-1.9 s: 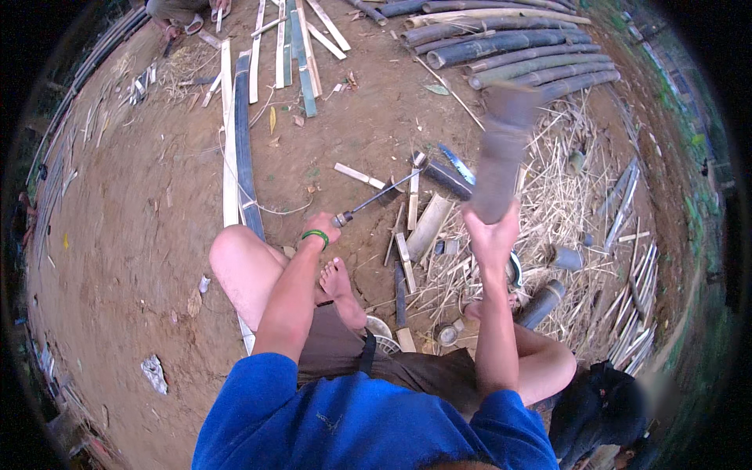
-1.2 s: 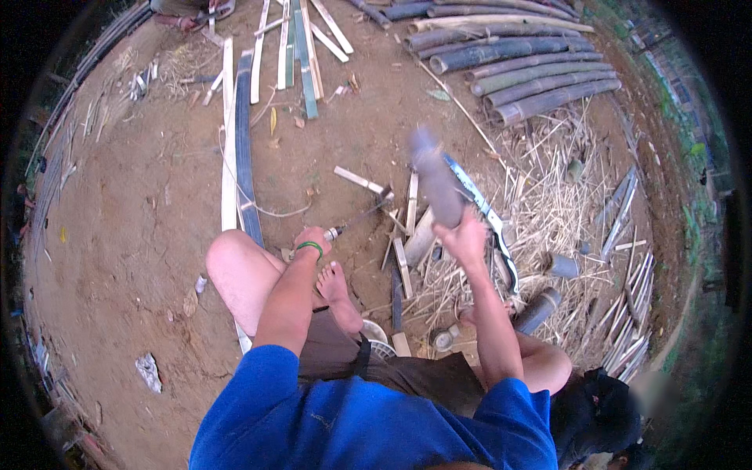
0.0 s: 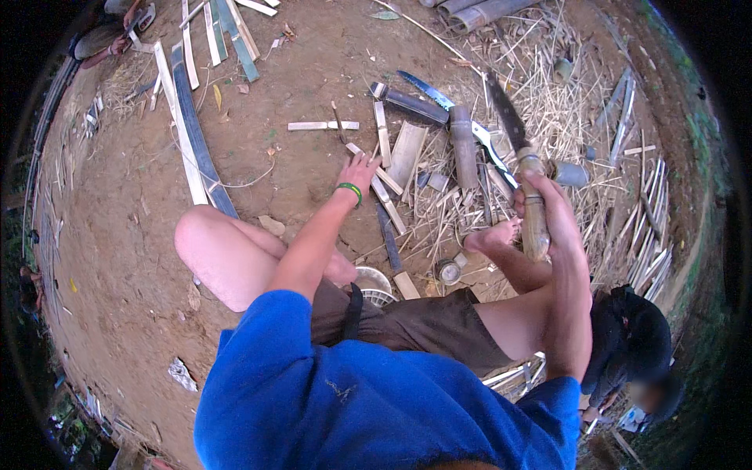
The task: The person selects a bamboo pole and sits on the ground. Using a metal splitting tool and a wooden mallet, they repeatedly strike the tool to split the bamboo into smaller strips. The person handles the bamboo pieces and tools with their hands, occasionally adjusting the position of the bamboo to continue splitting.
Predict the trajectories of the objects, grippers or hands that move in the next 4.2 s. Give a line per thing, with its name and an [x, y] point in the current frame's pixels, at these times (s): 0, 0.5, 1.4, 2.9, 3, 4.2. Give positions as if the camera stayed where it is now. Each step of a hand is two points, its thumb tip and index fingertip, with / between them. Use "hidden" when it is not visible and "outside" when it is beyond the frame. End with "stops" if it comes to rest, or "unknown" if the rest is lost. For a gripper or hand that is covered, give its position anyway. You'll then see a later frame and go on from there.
cleaver with perforated blade and wooden handle: [525, 156] [555, 154] [573, 160] [572, 163] [572, 162] [599, 179]
short pale bamboo strip: [389, 206] [389, 206] [384, 202] [340, 107] stops
short split bamboo strip: [375, 169] [345, 112] [326, 96] stops
narrow dark bamboo strip: hidden [367, 174] [367, 174] [362, 118] [360, 118] [333, 113]
left hand: [364, 178]/[378, 159] [358, 155]/[360, 145] [386, 230]/[394, 227] [375, 125]/[337, 118] [377, 126]/[337, 119] [406, 155]/[393, 131]
right hand: [528, 171]/[519, 180] [567, 169]/[544, 171] [589, 169]/[564, 172] [593, 173]/[568, 171] [594, 174]/[569, 172] [617, 189]/[592, 179]

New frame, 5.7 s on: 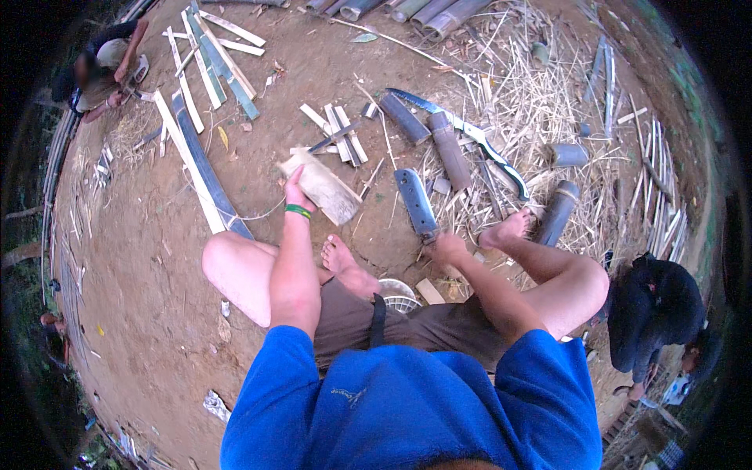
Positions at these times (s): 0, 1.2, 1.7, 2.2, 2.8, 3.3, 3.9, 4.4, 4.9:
cleaver with perforated blade and wooden handle: [428, 231] [405, 240] stops
wide half section of bamboo: [320, 186] [320, 190] [291, 178] [243, 177] [308, 153] [353, 160] [347, 135] [341, 170] [328, 171]
flat dark bamboo strip: [347, 140] [347, 140] [347, 140] [361, 164] [403, 119] [386, 155] [414, 151] [409, 180] [412, 187]
thin bamboo sliver: hidden [388, 162] [380, 141] [388, 143] stops
left hand: [301, 166]/[316, 162] [292, 166]/[305, 162] [254, 179]/[266, 162] [195, 196]/[221, 136] [288, 129]/[298, 125] [329, 132]/[351, 131] [328, 131]/[330, 122] [335, 158]/[329, 162] [311, 158]/[307, 161]
right hand: [423, 251]/[440, 239] [401, 154]/[397, 168] [365, 193]/[376, 200] [368, 191]/[373, 191] [415, 142]/[408, 130] [394, 186]/[387, 169] [413, 171]/[408, 164] [406, 196]/[406, 198] [422, 210]/[425, 204]

